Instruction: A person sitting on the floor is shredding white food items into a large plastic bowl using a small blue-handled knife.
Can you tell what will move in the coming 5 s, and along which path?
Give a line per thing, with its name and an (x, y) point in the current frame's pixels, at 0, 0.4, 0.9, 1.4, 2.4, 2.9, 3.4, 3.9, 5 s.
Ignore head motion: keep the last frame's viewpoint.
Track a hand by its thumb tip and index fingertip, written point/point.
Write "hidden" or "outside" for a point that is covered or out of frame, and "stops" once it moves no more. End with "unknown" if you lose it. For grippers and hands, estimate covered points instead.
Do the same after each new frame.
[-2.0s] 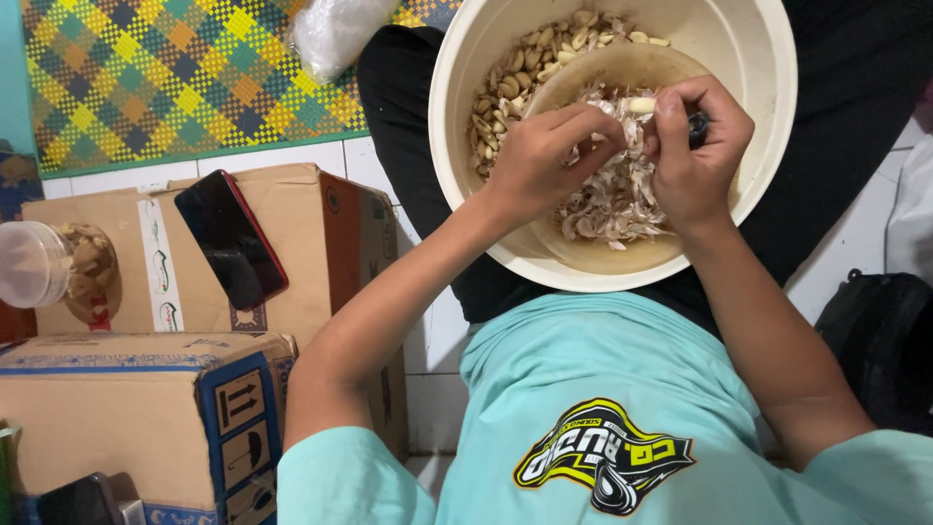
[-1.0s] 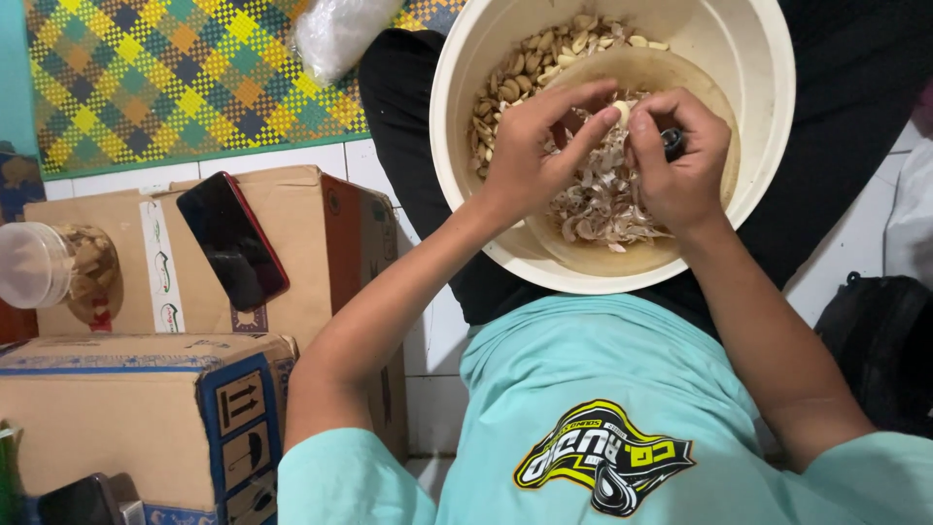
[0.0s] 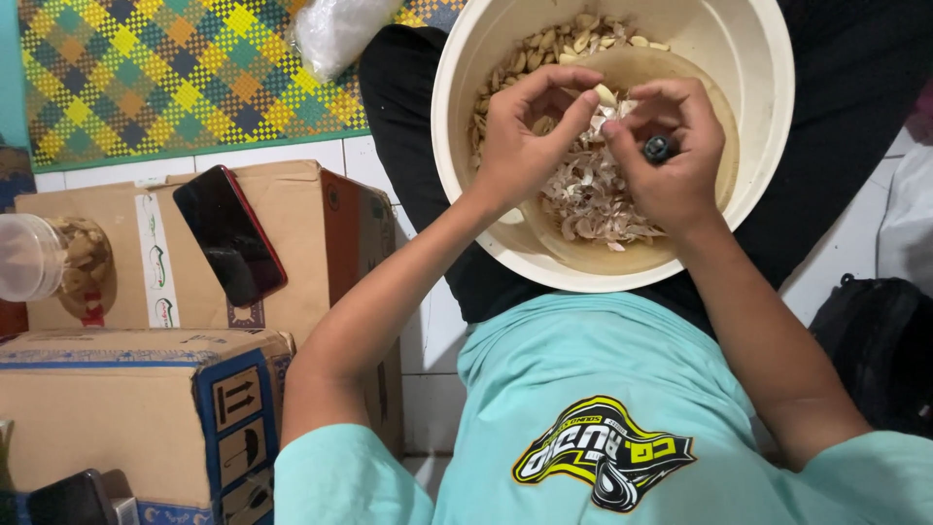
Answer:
small blue-handled knife: (657, 147) (671, 143) (645, 138) (664, 133) (664, 138) (661, 139) (677, 134) (665, 136) (670, 144)
garlic clove: (605, 96) (613, 102) (623, 99) (622, 101) (612, 99) (610, 96) (614, 94) (615, 96) (597, 73)
left hand: (597, 98)/(604, 82) (607, 106)/(622, 83) (617, 117)/(619, 95) (616, 116)/(622, 91) (613, 108)/(618, 92) (608, 106)/(616, 89) (608, 104)/(618, 86) (611, 109)/(623, 81) (587, 72)/(593, 54)
right hand: (605, 120)/(634, 95) (615, 112)/(623, 108) (663, 120)/(658, 92) (639, 112)/(645, 84) (633, 106)/(625, 95) (626, 110)/(621, 93) (651, 97)/(645, 79) (627, 108)/(624, 93) (648, 95)/(652, 154)

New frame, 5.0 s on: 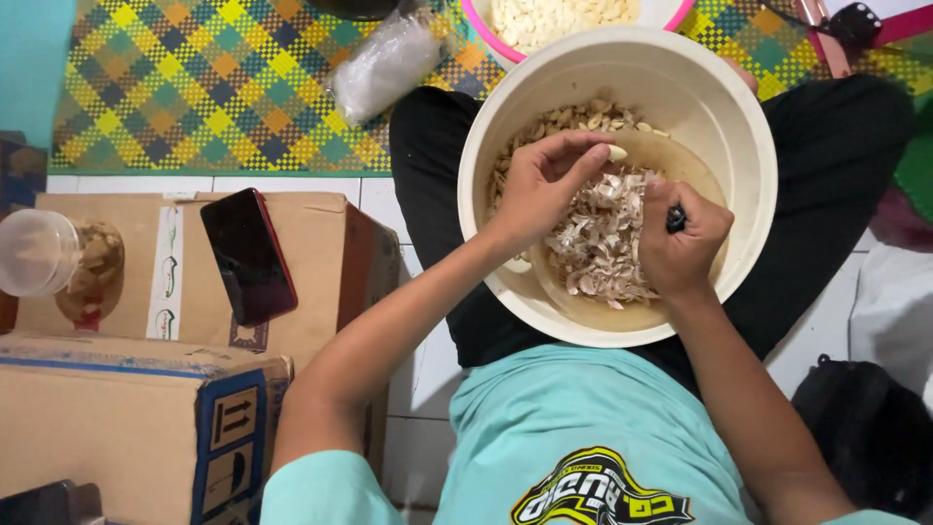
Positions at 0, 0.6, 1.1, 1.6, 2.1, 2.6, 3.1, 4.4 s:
small blue-handled knife: (675, 219) (654, 220) (653, 201) (654, 202) (655, 202) (656, 204) stops
garlic clove: (615, 152) (626, 171) stops
left hand: (608, 150)/(612, 135) (620, 161)/(629, 146) (618, 171)/(624, 141) (618, 171)/(627, 135) (619, 169)/(630, 136) (618, 172)/(628, 138) (626, 175)/(632, 135) (624, 174)/(632, 146)
right hand: (657, 175)/(658, 225) (628, 177)/(636, 168) (656, 196)/(641, 157) (637, 176)/(634, 164) (640, 169)/(631, 161) (632, 174)/(627, 160) (639, 175)/(641, 150) (636, 170)/(630, 159)

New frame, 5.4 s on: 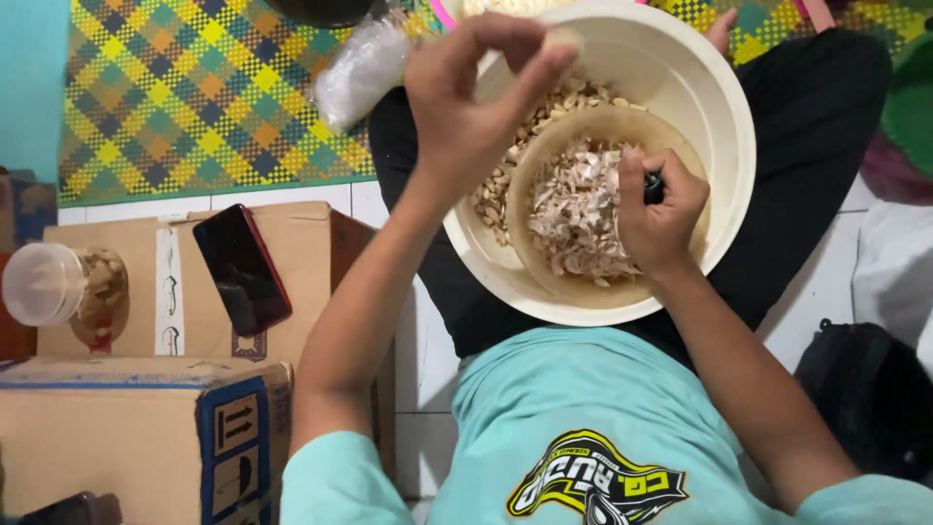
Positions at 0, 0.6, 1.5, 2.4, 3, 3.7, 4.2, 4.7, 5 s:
small blue-handled knife: (653, 187) (655, 186) (627, 181) (628, 190) (622, 194) (625, 189) (619, 190) (621, 190) (633, 192)
garlic clove: hidden hidden hidden (572, 137) (590, 160) stops
left hand: (561, 48)/(538, 51) (547, 52)/(527, 57) (509, 127)/(507, 136) (573, 153)/(575, 125) (588, 174)/(599, 146) (583, 170)/(599, 147) stops
right hand: (629, 158)/(634, 190) (637, 157)/(634, 180) (610, 152)/(604, 137) (597, 162)/(604, 138) (631, 173)/(614, 149) (600, 168)/(604, 149) (589, 171)/(594, 163) (593, 168)/(591, 162) (606, 160)/(602, 158)

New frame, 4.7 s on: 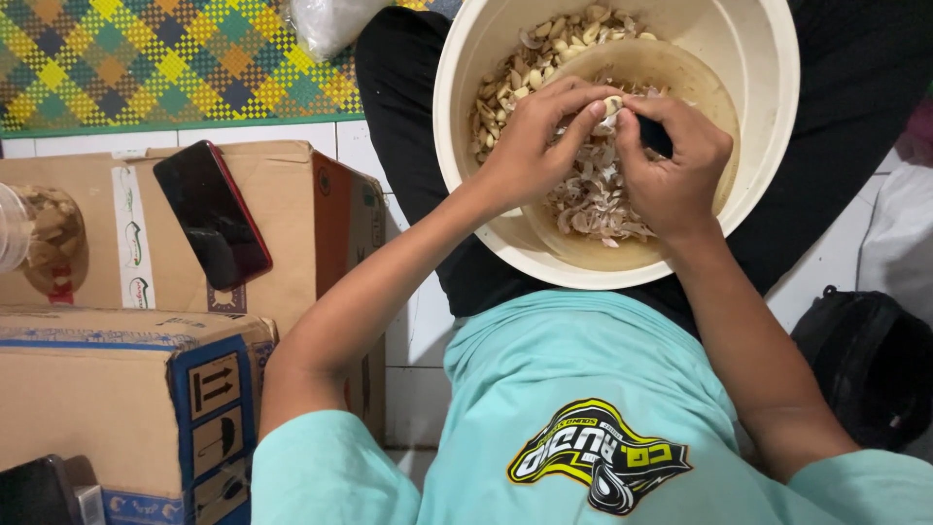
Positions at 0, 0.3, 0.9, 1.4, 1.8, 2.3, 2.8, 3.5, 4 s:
small blue-handled knife: (653, 136) (667, 138) (664, 146) (661, 147) (664, 144) (669, 148) (660, 147) (662, 142) (659, 138)
right hand: (622, 108)/(621, 101) (639, 98)/(634, 96) (638, 107)/(639, 91) (635, 109)/(630, 94) (632, 109)/(627, 95) (641, 114)/(641, 93) (631, 116)/(628, 88) (630, 108)/(626, 91) (623, 112)/(631, 87)

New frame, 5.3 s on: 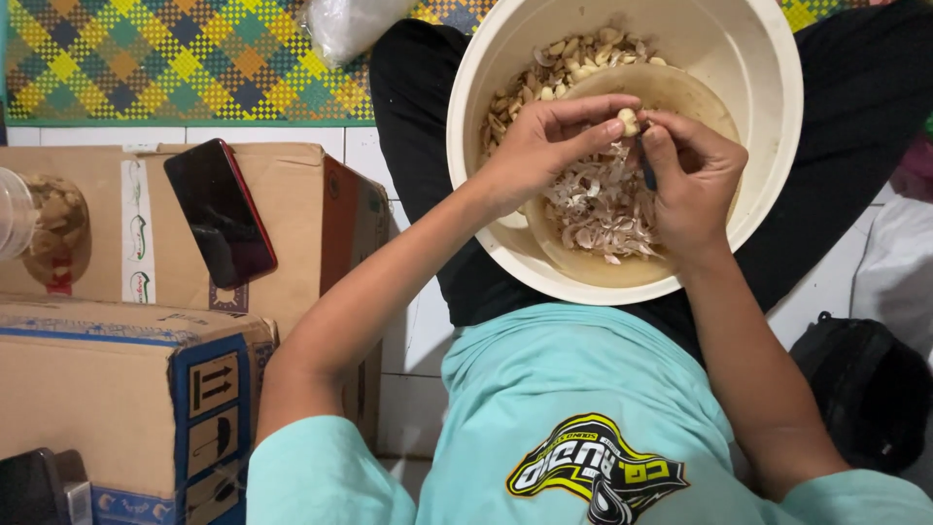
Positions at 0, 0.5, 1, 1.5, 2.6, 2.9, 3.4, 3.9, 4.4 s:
small blue-handled knife: (649, 169) (667, 161) (667, 170) stops
right hand: (647, 127)/(641, 115) (642, 132)/(646, 111) (640, 131)/(639, 120) (639, 133)/(637, 117) (634, 132)/(636, 121) (634, 132)/(636, 122) (635, 133)/(639, 127) (634, 134)/(640, 136) (631, 134)/(641, 137)

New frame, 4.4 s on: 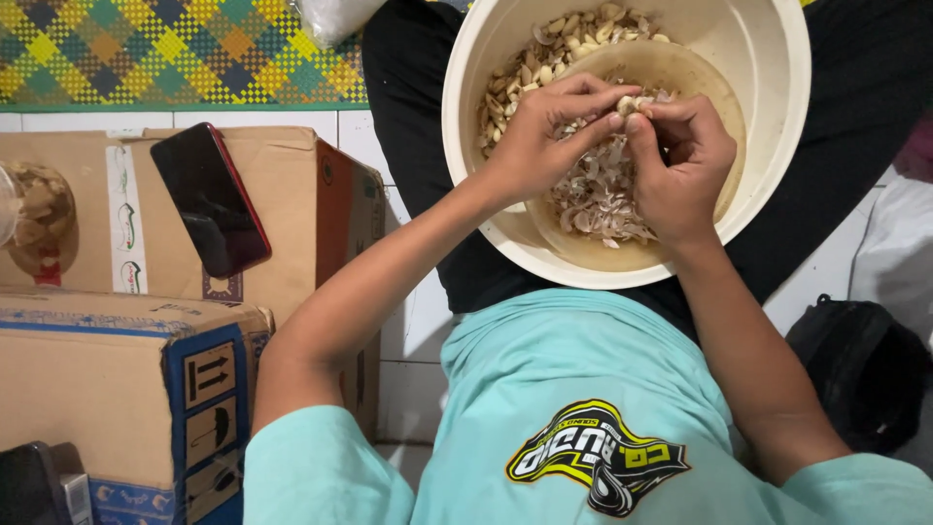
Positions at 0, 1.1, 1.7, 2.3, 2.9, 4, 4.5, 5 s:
small blue-handled knife: (663, 152) (643, 150) (640, 153) (637, 160) (635, 163) (660, 122) (675, 125) (676, 122)
right hand: (634, 113)/(644, 115) (656, 98)/(649, 104) (650, 99)/(646, 111) (643, 104)/(642, 121) (638, 105)/(638, 123) (628, 108)/(638, 101) (648, 99)/(660, 79) (648, 93)/(650, 103)

